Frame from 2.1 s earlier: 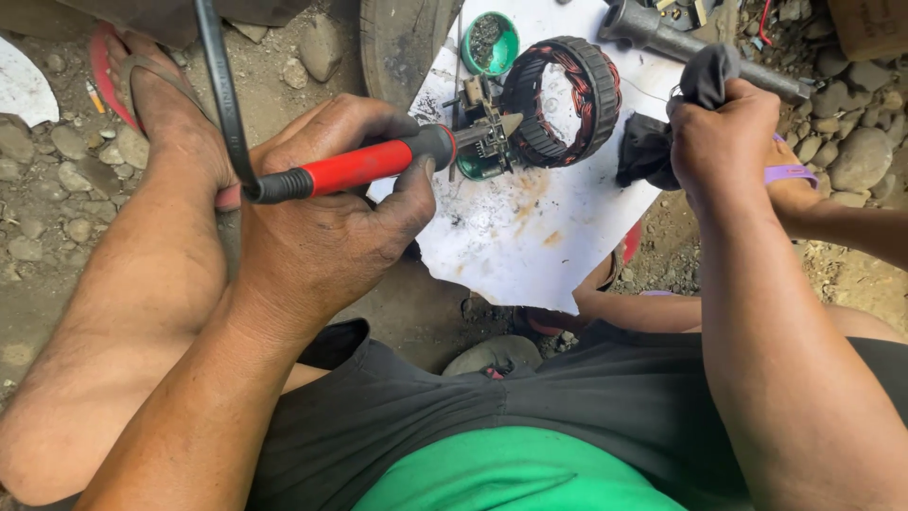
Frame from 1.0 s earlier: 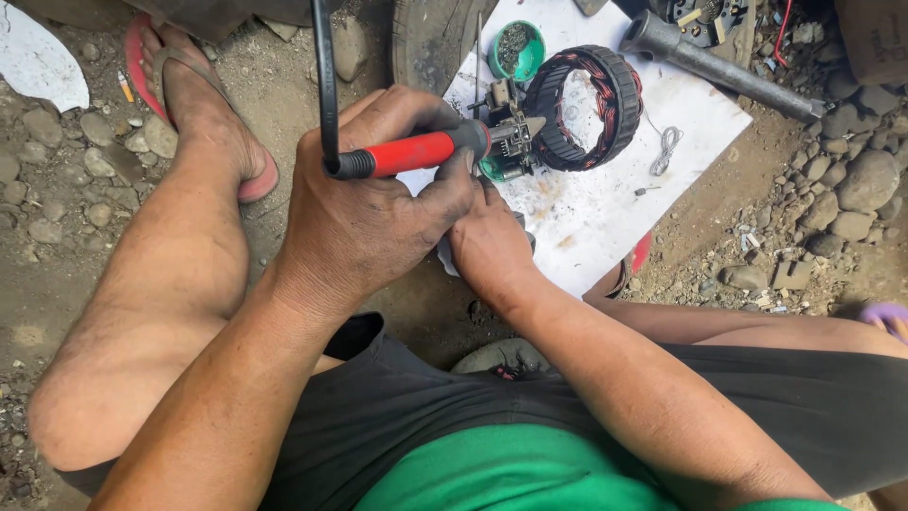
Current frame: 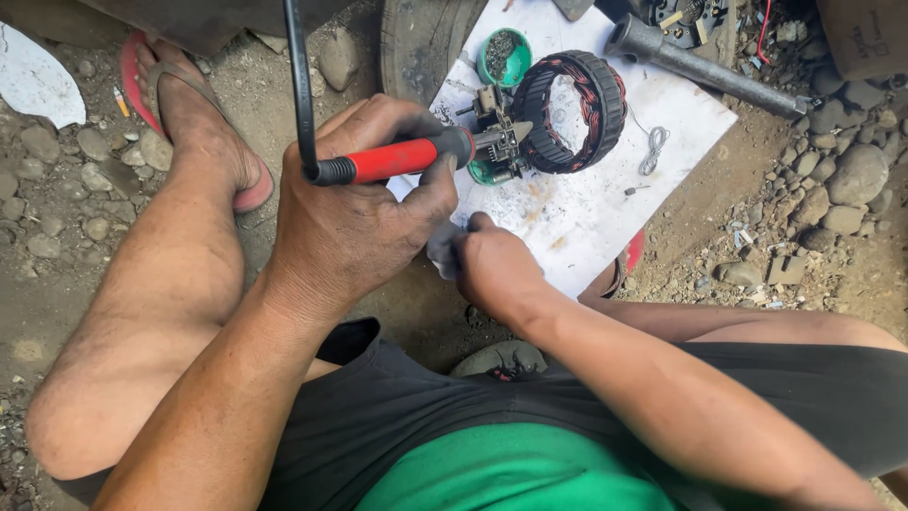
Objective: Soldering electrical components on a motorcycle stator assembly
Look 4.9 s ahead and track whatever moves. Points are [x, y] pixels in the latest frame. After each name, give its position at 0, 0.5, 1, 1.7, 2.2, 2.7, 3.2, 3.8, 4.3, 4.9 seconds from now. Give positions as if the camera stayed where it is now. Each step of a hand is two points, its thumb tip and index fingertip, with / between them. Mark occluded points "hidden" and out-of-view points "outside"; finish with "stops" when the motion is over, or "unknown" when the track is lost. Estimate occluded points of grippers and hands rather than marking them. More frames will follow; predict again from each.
red soldering iron: [407, 156] [405, 159] [406, 161] [402, 161] [405, 162] [404, 162] [404, 162] [408, 161] [417, 165] [433, 169]
dark gray rag: [447, 248] [635, 228] [617, 193] [587, 150] [587, 152] [586, 156] [587, 161] [583, 167] [577, 161] [574, 162]
thin metal rod tool: hidden [578, 198] [561, 154] [531, 150] [532, 153] [531, 156] stops
left hand: [435, 155]/[435, 141] [434, 163]/[435, 150] [437, 164]/[435, 153] [438, 166]/[437, 153] [441, 166]/[438, 152] [442, 164]/[435, 153] [443, 163]/[437, 155] [447, 160]/[436, 152] [453, 165]/[447, 156] [462, 167]/[449, 164]
right hand: [467, 267]/[465, 265] [646, 264]/[648, 262] [637, 222]/[645, 236] [603, 175]/[633, 187] [580, 165]/[629, 198] [574, 172]/[632, 207] [574, 179]/[631, 214] [572, 186]/[614, 222] [577, 178]/[611, 198] [569, 178]/[600, 187]

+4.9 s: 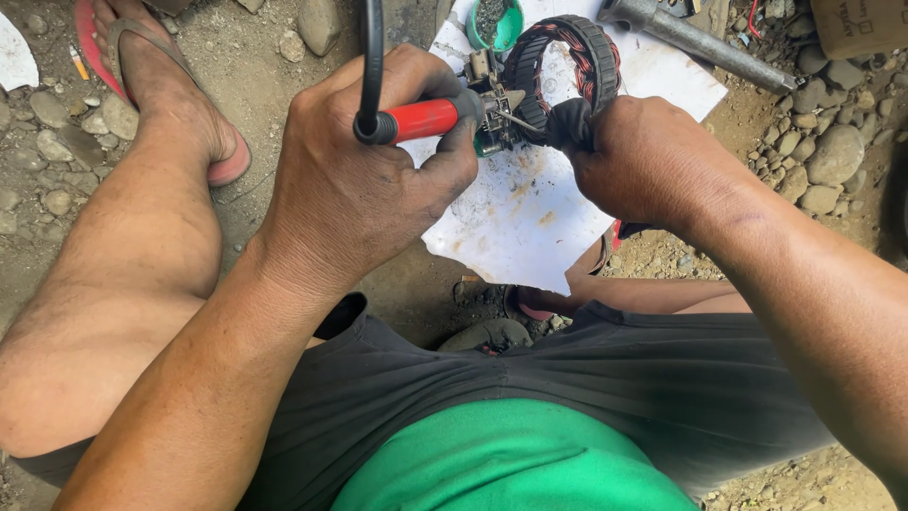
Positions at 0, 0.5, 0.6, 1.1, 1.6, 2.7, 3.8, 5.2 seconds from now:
red soldering iron: [428, 118] [446, 118] [449, 114] [463, 101] [483, 104] [496, 119] [494, 108] [392, 115]
left hand: [458, 117]/[446, 111] [470, 115]/[446, 117] [472, 115]/[450, 114] [488, 101]/[470, 86] [486, 112]/[468, 106] [509, 131]/[500, 105] [495, 122]/[498, 96] [428, 117]/[386, 95]

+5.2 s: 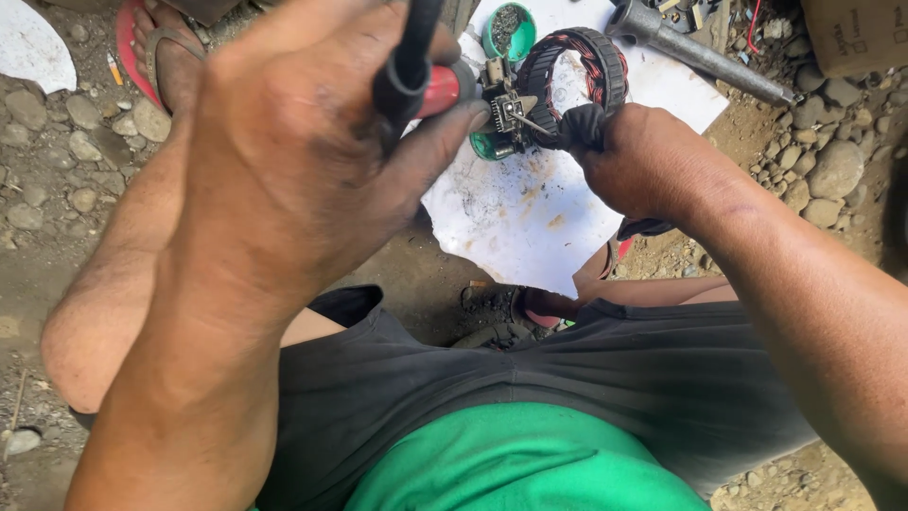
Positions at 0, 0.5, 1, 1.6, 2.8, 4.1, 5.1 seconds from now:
red soldering iron: [433, 89] hidden hidden hidden hidden outside outside
right hand: [572, 137]/[595, 160] [559, 136]/[592, 178] [552, 157]/[587, 190] [559, 164]/[591, 182] [553, 165]/[582, 182] [586, 154]/[610, 174] [579, 150]/[607, 170]

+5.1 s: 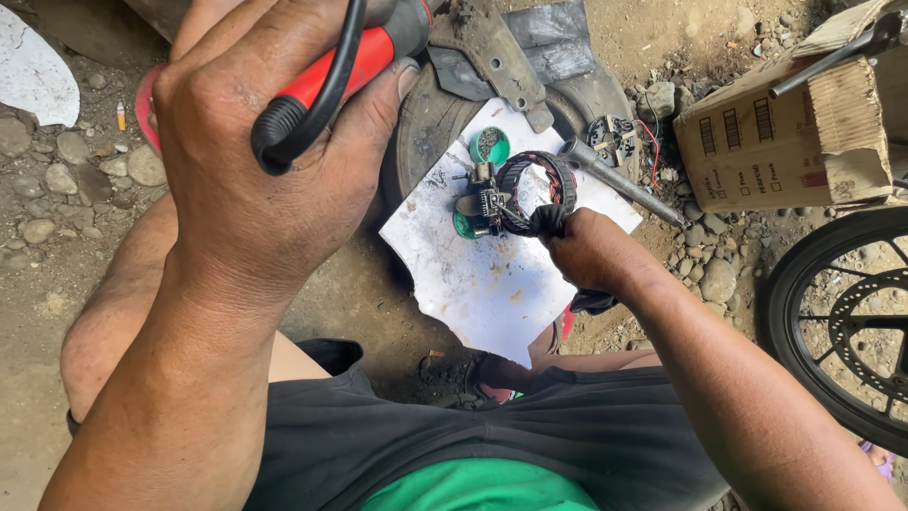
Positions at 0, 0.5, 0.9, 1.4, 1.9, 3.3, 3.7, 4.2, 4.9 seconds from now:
red soldering iron: [357, 65] [358, 62] [361, 66] [363, 65] [362, 66] [356, 65] [355, 66] [347, 67] [339, 68]
left hand: [399, 73]/[366, 62] [408, 68]/[363, 65] [404, 71]/[390, 11] [404, 65]/[401, 10] [400, 69]/[391, 22] [396, 75]/[371, 58] [400, 78]/[365, 49] [405, 71]/[332, 98] [410, 66]/[380, 37]

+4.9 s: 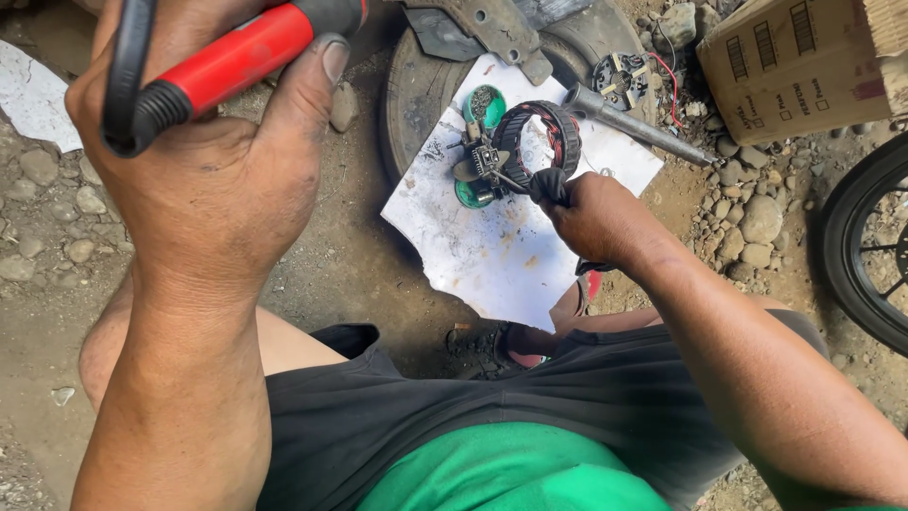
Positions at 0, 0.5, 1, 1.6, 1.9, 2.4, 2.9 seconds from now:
red soldering iron: [253, 53] [282, 65] [323, 71] [354, 45] outside [436, 2] [436, 15]
dark gray rag: [550, 187] [551, 213] [519, 236] [510, 265] [507, 278] [513, 278] [514, 285]
thin metal rod tool: [514, 183] [516, 205] [485, 229] [469, 260] [465, 276] [467, 276] [468, 283]
left hand: [331, 37]/[289, 10] [356, 53]/[313, 3] [369, 74]/[344, 26] [402, 54]/[377, 20] outside outside [439, 7]/[435, 16]
right hand: [538, 197]/[570, 226] [541, 217]/[576, 254] [539, 261]/[548, 263] [523, 301]/[533, 290] [530, 308]/[532, 301] [537, 317]/[531, 304] [537, 324]/[531, 309]

